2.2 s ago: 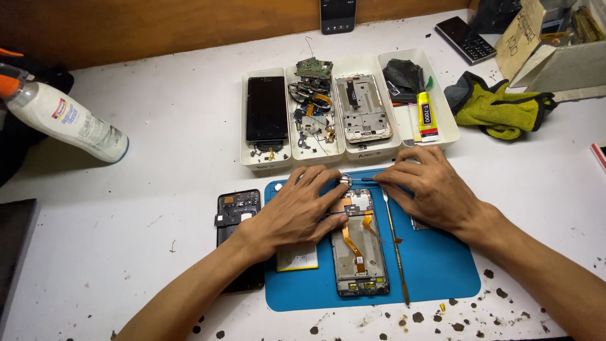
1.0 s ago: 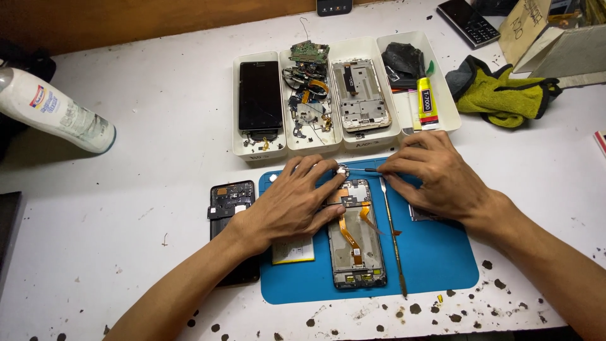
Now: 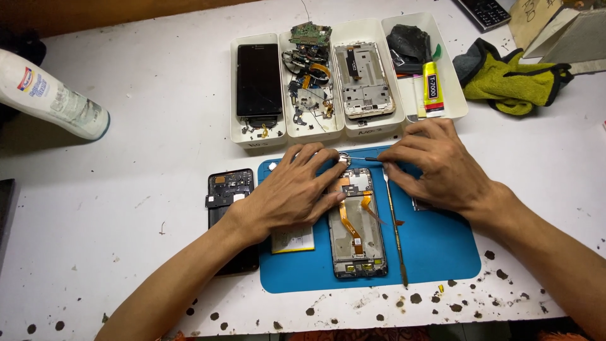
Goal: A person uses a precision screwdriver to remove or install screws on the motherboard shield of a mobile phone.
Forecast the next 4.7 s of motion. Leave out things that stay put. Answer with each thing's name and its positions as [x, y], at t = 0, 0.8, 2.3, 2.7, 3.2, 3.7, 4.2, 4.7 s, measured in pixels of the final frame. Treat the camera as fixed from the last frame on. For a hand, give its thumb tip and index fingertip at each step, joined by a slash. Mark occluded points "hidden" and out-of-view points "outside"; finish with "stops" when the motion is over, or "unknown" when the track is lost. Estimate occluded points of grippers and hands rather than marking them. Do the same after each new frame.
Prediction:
black precision screwdriver: [373, 159] [397, 166] [398, 149] [396, 149] stops
left hand: [343, 193]/[342, 168] [336, 180]/[338, 154] [286, 188]/[278, 186] [273, 171]/[273, 164] [260, 161]/[258, 152] [225, 150]/[233, 155] [208, 152]/[223, 168] [202, 151]/[221, 164]
right hand: [386, 162]/[384, 159] [403, 166]/[392, 156] [392, 164]/[387, 147] [391, 164]/[383, 146] [389, 167]/[381, 149] stops

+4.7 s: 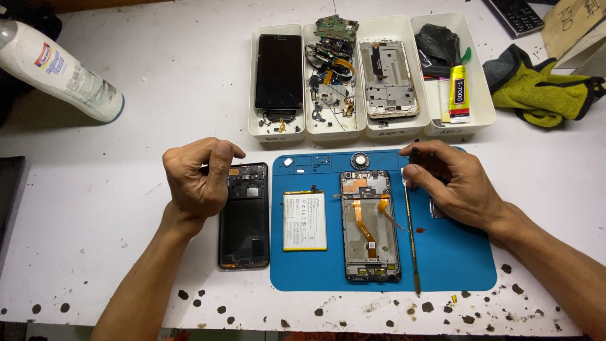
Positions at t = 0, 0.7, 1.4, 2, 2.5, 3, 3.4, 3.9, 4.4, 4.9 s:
black precision screwdriver: [414, 156] [412, 157] [413, 157] [412, 155] [412, 154] [413, 155] [436, 146] [414, 151] [419, 150] [450, 151]
left hand: [224, 144]/[241, 158] [246, 168]/[250, 159] [250, 166]/[255, 156] [255, 152]/[258, 149] [274, 164]/[279, 156] [283, 172]/[288, 168] [311, 192]/[311, 168] [351, 194]/[356, 166] [332, 170]/[359, 166] [378, 263]/[395, 222]
right hand: [409, 173]/[401, 153] [409, 173]/[400, 154] [408, 167]/[400, 151] [407, 167]/[399, 150] [407, 165]/[400, 147] [405, 168]/[399, 149] [441, 142]/[435, 132] [426, 158]/[420, 144] [424, 155]/[422, 144] [450, 148]/[433, 148]

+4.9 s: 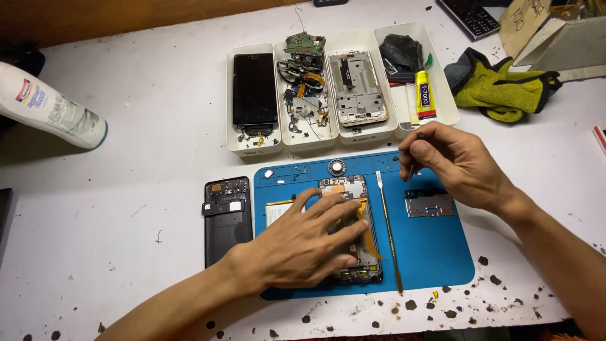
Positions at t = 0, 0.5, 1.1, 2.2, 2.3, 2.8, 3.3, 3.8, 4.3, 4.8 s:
black precision screwdriver: [415, 152] [409, 149] [364, 160] [368, 160] [366, 160] [368, 157] [369, 156] [367, 167] [370, 166] [369, 163]
left hand: [355, 265]/[370, 224] [357, 272]/[369, 237] [353, 282]/[368, 236] stops
right hand: [414, 149]/[400, 150] [409, 147]/[396, 143] [361, 152]/[354, 147] [364, 158]/[360, 156] [364, 156]/[359, 154] [367, 150]/[359, 154] [370, 149]/[361, 152] [361, 171]/[362, 167] [363, 172]/[359, 162] [362, 172]/[357, 151]

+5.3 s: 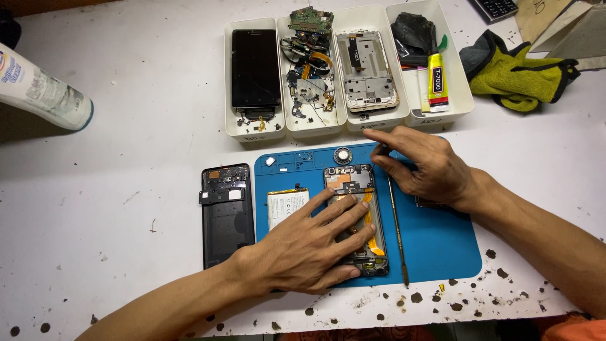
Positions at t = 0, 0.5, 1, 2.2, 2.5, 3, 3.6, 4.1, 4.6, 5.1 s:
right hand: [374, 161]/[367, 132] [373, 165]/[367, 141] [375, 157]/[369, 135] [377, 160]/[370, 147] [378, 160]/[370, 144] [373, 166]/[377, 149] stops

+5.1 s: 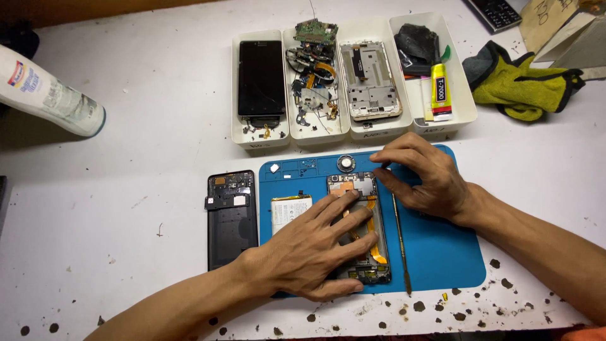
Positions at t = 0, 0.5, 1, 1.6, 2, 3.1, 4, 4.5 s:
black precision screwdriver: [383, 166] [382, 163] [381, 167] [383, 164] [381, 168] [386, 164] [325, 165] [322, 173]
right hand: [375, 172]/[375, 157] [379, 172]/[376, 154] [374, 176]/[374, 158] [383, 168]/[373, 154] [375, 175]/[369, 158] [388, 164]/[385, 150] [326, 175]/[328, 166] [331, 177]/[322, 166]

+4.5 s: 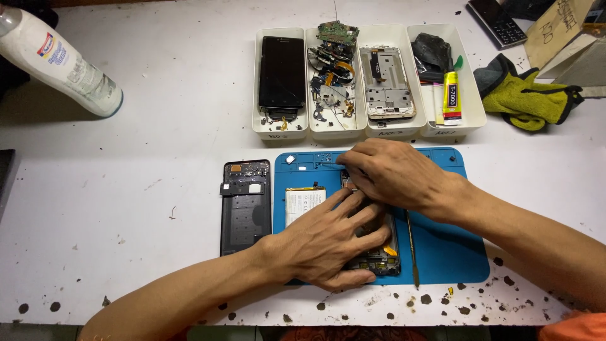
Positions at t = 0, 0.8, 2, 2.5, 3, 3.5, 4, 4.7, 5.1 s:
black precision screwdriver: [339, 166] [336, 166] [345, 150] [405, 141] [409, 144] [429, 137] [442, 135] [371, 137] [370, 140]
left hand: [375, 278]/[388, 229] [374, 279]/[385, 229] [375, 280]/[388, 228] [379, 281]/[391, 227] [375, 267]/[384, 212] [344, 229]/[352, 187] [345, 231]/[351, 188] [345, 233]/[349, 187] [344, 228]/[347, 185]
right hand: [348, 171]/[339, 159] [345, 172]/[322, 160] [353, 157]/[336, 148] [403, 146]/[397, 141] [418, 138]/[400, 145] [446, 121]/[418, 134] [454, 119]/[433, 125] [372, 121]/[354, 131] [367, 131]/[360, 135]

